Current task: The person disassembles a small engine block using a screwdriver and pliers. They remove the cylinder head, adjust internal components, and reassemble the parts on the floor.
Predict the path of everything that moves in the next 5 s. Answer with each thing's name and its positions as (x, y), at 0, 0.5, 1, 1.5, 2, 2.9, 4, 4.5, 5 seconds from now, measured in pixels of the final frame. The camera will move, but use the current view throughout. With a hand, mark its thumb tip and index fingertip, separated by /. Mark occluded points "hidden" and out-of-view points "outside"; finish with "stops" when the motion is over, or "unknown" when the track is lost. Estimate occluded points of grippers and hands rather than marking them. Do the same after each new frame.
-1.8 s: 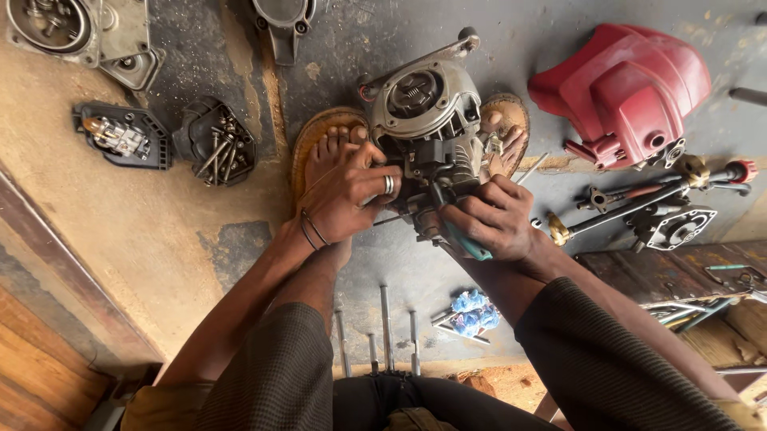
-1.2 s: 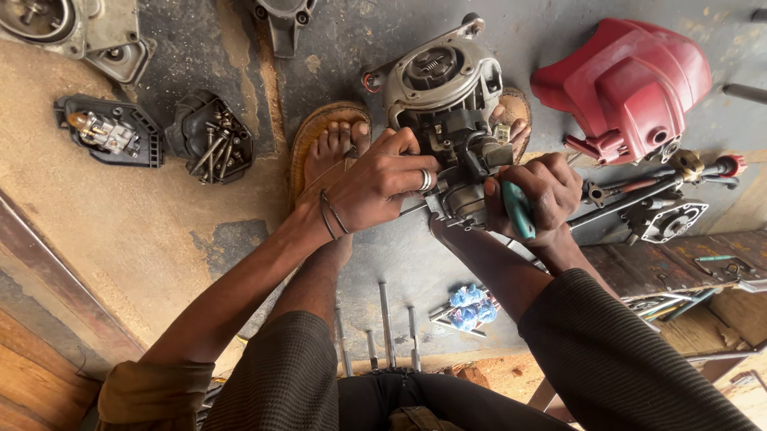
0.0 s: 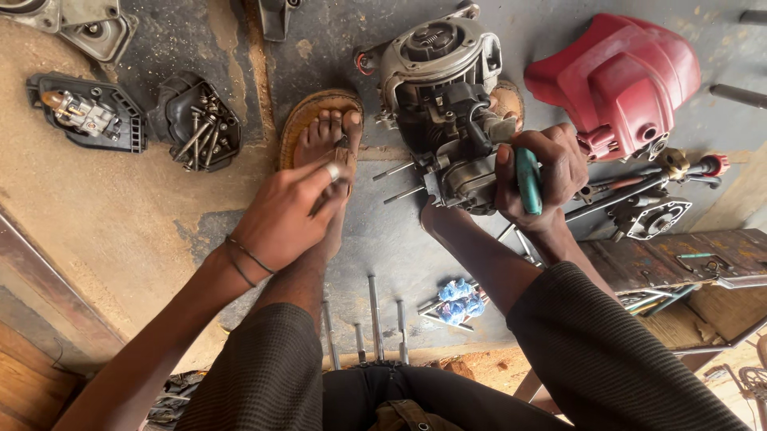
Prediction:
small metal engine block: (449, 110) (451, 111) (451, 108) (436, 99) (434, 92) (406, 76) outside outside outside
teal T-handle screwdriver: (527, 181) (529, 172) (539, 172) (516, 182) (435, 205) (407, 203) (443, 278) (438, 271) hidden
pink-handled pliers: hidden hidden hidden hidden hidden hidden (512, 318) (482, 301) (548, 331)
left hand: (349, 200)/(352, 186) (402, 203)/(412, 216) (406, 191)/(401, 215) (400, 187)/(401, 207) (396, 197)/(404, 202) (396, 139)/(462, 41) (520, 184)/(573, 126) (552, 206)/(608, 155) (494, 135)/(568, 59)
right hand: (503, 139)/(521, 137) (498, 132)/(517, 129) (514, 128)/(530, 127) (485, 139)/(499, 136) (421, 176)/(404, 154) (429, 176)/(417, 162) (454, 315)/(477, 290) (485, 301)/(503, 297) (520, 344)/(523, 333)

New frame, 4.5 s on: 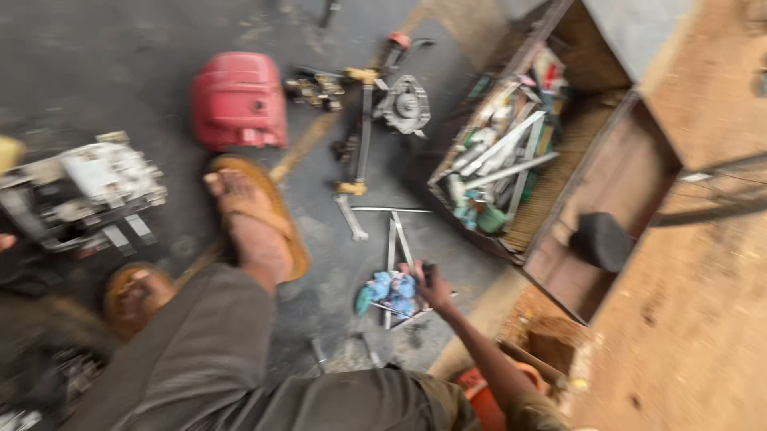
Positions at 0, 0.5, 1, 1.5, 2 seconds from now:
small metal engine block: (78, 198) (78, 198) (57, 208) (92, 203) (96, 203)
pink-handled pliers: (413, 278) (436, 252) (276, 242) (184, 256) (178, 248)
left hand: (206, 248)/(192, 194) (149, 255)/(123, 188) (110, 210)/(73, 166) (93, 175)/(51, 161) (92, 169)/(62, 164)
right hand: (415, 275)/(426, 257) (432, 281)/(434, 270) (328, 297)/(318, 275) (218, 288)/(200, 265) (215, 286)/(197, 273)

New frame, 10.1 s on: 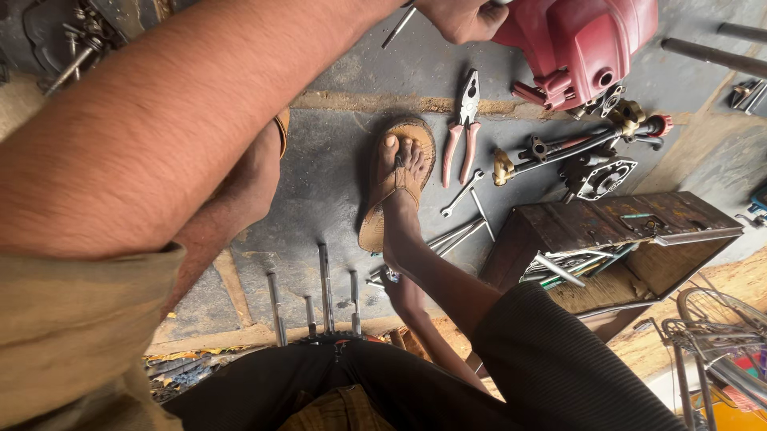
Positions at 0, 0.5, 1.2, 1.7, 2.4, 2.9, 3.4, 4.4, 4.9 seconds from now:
teal T-handle screwdriver: hidden hidden outside outside outside outside outside (657, 12) (725, 8)
right hand: (452, 197)/(466, 182) (512, 217)/(525, 201) outside outside outside outside outside/(700, 54) (672, 33)/(664, 9) (665, 43)/outside

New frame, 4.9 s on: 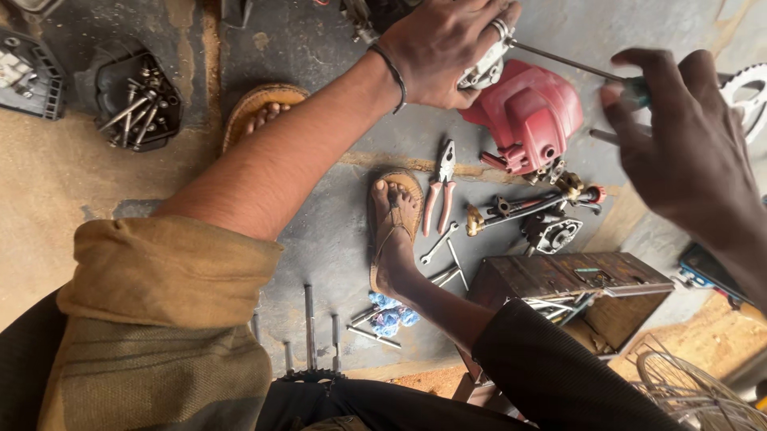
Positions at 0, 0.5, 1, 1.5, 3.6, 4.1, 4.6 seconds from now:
teal T-handle screwdriver: (629, 87) (611, 88) (620, 91) (624, 98) hidden hidden hidden
right hand: (595, 107)/(627, 58) (624, 95)/(617, 66) (623, 96)/(620, 66) (625, 95)/(642, 68) (587, 103)/(605, 80) (597, 96)/(617, 65) (620, 93)/(641, 72)

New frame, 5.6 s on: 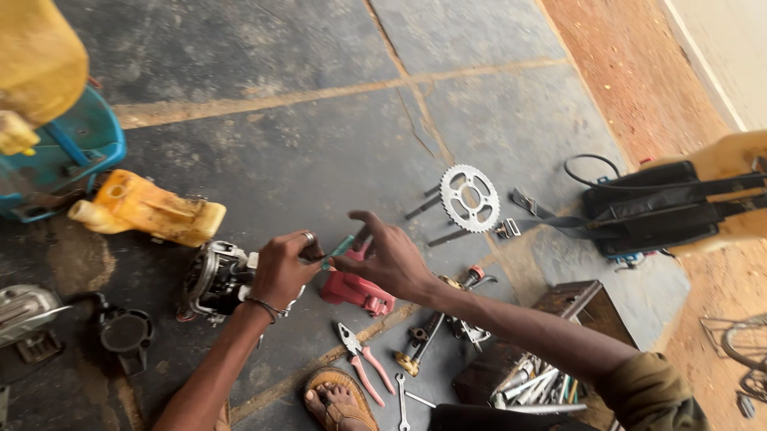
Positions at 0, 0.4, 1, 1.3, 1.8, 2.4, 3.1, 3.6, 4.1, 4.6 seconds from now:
teal T-handle screwdriver: (340, 249) (337, 248) (337, 252) (342, 247) (345, 255) (345, 255) (338, 252) (326, 259) (341, 251) (337, 269)
left hand: (326, 258)/(316, 253) (327, 259)/(327, 257) (331, 264)/(327, 256) (337, 265)/(322, 255) (326, 263)/(333, 259) (335, 270)/(326, 256) (327, 265)/(327, 262) (331, 270)/(319, 259) (324, 265)/(326, 261) (319, 276)/(312, 266)
right hand: (337, 265)/(353, 225) (353, 267)/(339, 234) (353, 240)/(357, 220) (344, 267)/(342, 227) (354, 272)/(338, 273) (353, 243)/(362, 235) (348, 269)/(342, 235) (336, 260)/(343, 224) (358, 269)/(336, 253) (346, 285)/(328, 261)

